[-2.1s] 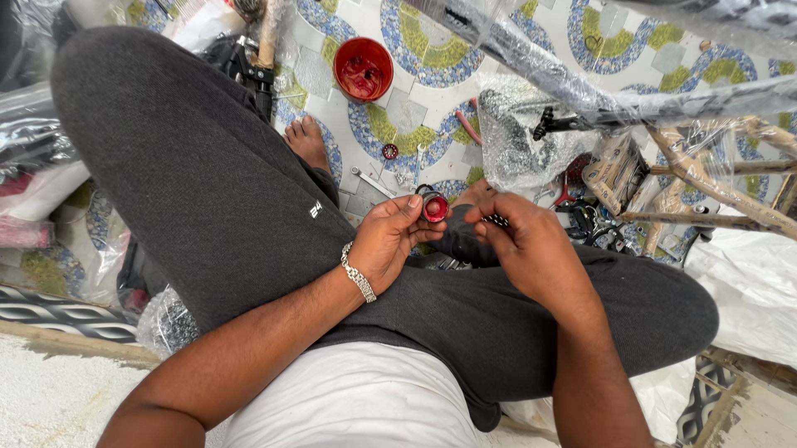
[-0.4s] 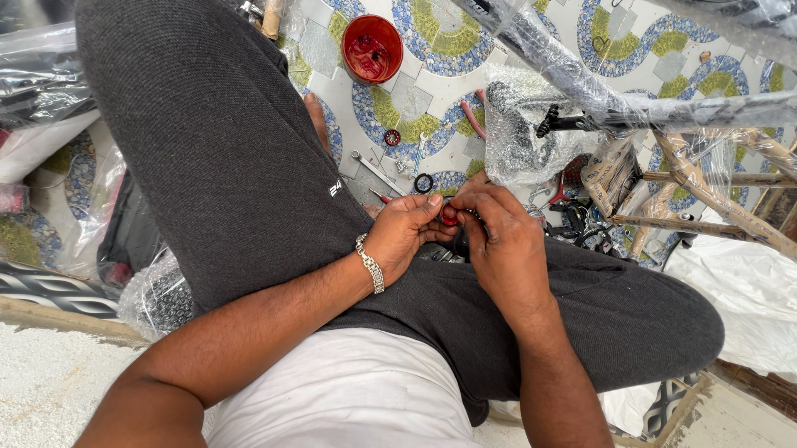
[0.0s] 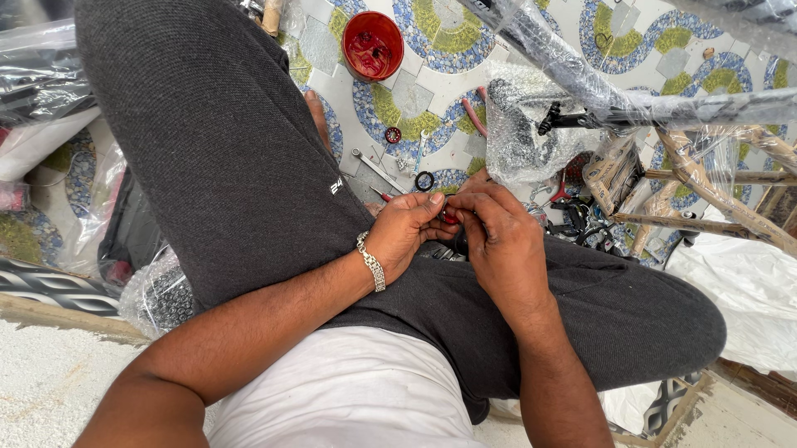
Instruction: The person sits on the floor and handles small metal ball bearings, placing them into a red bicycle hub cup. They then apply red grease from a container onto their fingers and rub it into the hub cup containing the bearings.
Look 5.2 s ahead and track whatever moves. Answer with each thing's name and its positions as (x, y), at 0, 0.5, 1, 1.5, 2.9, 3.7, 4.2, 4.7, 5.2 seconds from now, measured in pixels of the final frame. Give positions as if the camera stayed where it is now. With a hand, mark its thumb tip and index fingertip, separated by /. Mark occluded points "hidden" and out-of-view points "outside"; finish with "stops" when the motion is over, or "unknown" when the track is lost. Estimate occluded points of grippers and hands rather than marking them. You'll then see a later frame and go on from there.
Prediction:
handful of small steel ball bearings: (474, 214) (473, 214) (469, 215) (472, 215) (496, 219) stops
right hand: (459, 209)/(456, 198) (458, 211)/(457, 201) (455, 216)/(453, 202) (459, 215)/(458, 203) (469, 216)/(475, 191) (473, 216)/(480, 193) (472, 219)/(476, 194) (471, 210)/(478, 197) (469, 216)/(476, 195)

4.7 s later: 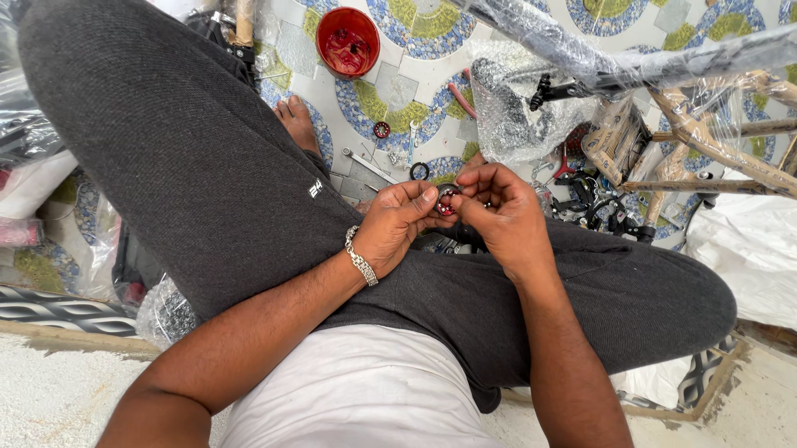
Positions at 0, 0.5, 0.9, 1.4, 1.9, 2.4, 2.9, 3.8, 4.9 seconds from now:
right hand: (457, 197)/(462, 183) (455, 204)/(460, 181) (452, 207)/(459, 177) (466, 198)/(470, 174) (485, 190)/(487, 172) (484, 189)/(483, 171) (483, 188)/(482, 171) (483, 204)/(473, 194) (460, 201)/(467, 189)

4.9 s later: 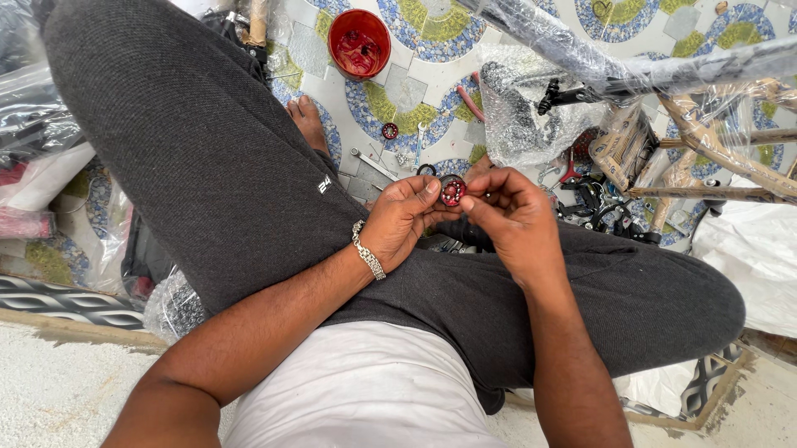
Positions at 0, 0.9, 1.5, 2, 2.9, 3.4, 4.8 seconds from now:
red hub cup: (452, 190) (449, 192) (453, 195) (453, 191) (450, 186) (450, 189) (419, 124)
left hand: (435, 181)/(450, 188) (436, 181)/(444, 191) (441, 185)/(447, 194) (436, 181)/(448, 190) (434, 179)/(445, 189) (434, 178)/(447, 186) (417, 130)/(429, 99)
right hand: (467, 201)/(473, 189) (453, 213)/(455, 191) (454, 216)/(462, 200) (473, 207)/(473, 198) (460, 210)/(452, 195) (469, 206)/(463, 193) (599, 167)/(595, 147)

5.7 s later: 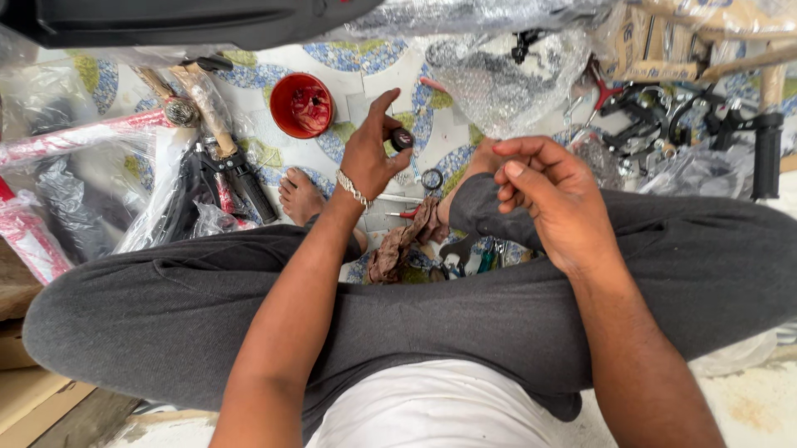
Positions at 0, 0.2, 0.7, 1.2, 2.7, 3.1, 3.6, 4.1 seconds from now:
red hub cup: (401, 138) (389, 158) (406, 154) (420, 151) stops
handful of small steel ball bearings: hidden hidden hidden hidden (520, 165) (560, 186) (510, 259) (469, 267)
small clear plastic bag of ball bearings: hidden hidden hidden hidden (442, 152) (485, 221) (441, 289) (427, 284)
left hand: (409, 152)/(395, 92) (392, 164)/(398, 108) (434, 151)/(459, 130) (412, 146)/(433, 121) (445, 165)/(456, 112) (476, 232)/(511, 162) (432, 298)/(439, 237) (458, 299)/(427, 227)
right hand: (513, 165)/(501, 153) (511, 162)/(499, 149) (524, 162)/(512, 150) (512, 170)/(502, 158) (507, 168)/(499, 154) (549, 192)/(543, 173) (516, 260)/(505, 234) (468, 271)/(461, 240)

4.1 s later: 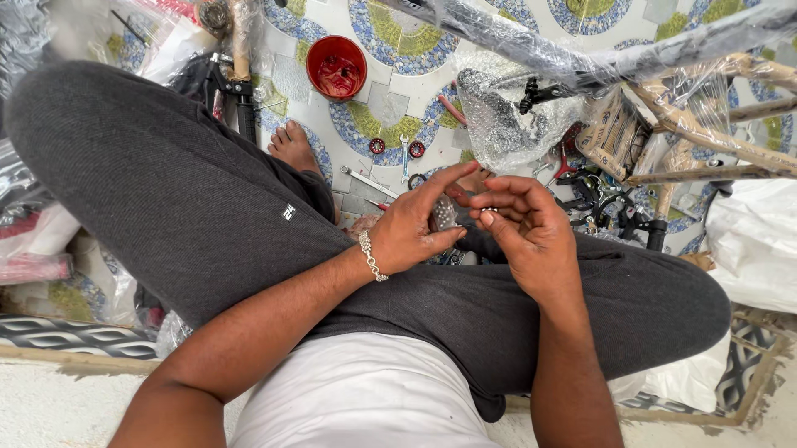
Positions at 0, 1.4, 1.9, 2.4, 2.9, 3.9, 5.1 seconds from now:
handful of small steel ball bearings: (488, 210) (464, 219) (460, 217) (464, 221) (466, 222) (467, 216) (458, 219)
right hand: (485, 214)/(491, 184) (457, 222)/(461, 187) (457, 220)/(464, 185) (455, 224)/(464, 188) (455, 223)/(468, 190) (464, 219)/(472, 187) (463, 219)/(473, 186)

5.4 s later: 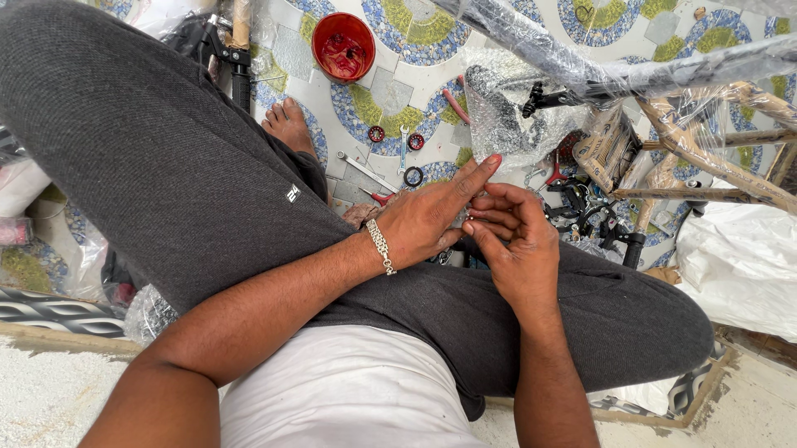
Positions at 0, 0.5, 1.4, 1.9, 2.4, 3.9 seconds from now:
small clear plastic bag of ball bearings: (461, 218) (464, 217) (416, 113) (417, 102) (422, 104) (424, 96)
left hand: (465, 234)/(493, 155) (465, 233)/(492, 155) (446, 146)/(411, 23) (438, 131)/(414, 23) (441, 136)/(420, 34) (450, 125)/(418, 25)
right hand: (472, 224)/(489, 188) (480, 221)/(492, 187) (509, 157)/(514, 143) (458, 139)/(468, 136) (467, 132)/(475, 131) (445, 114)/(451, 108)

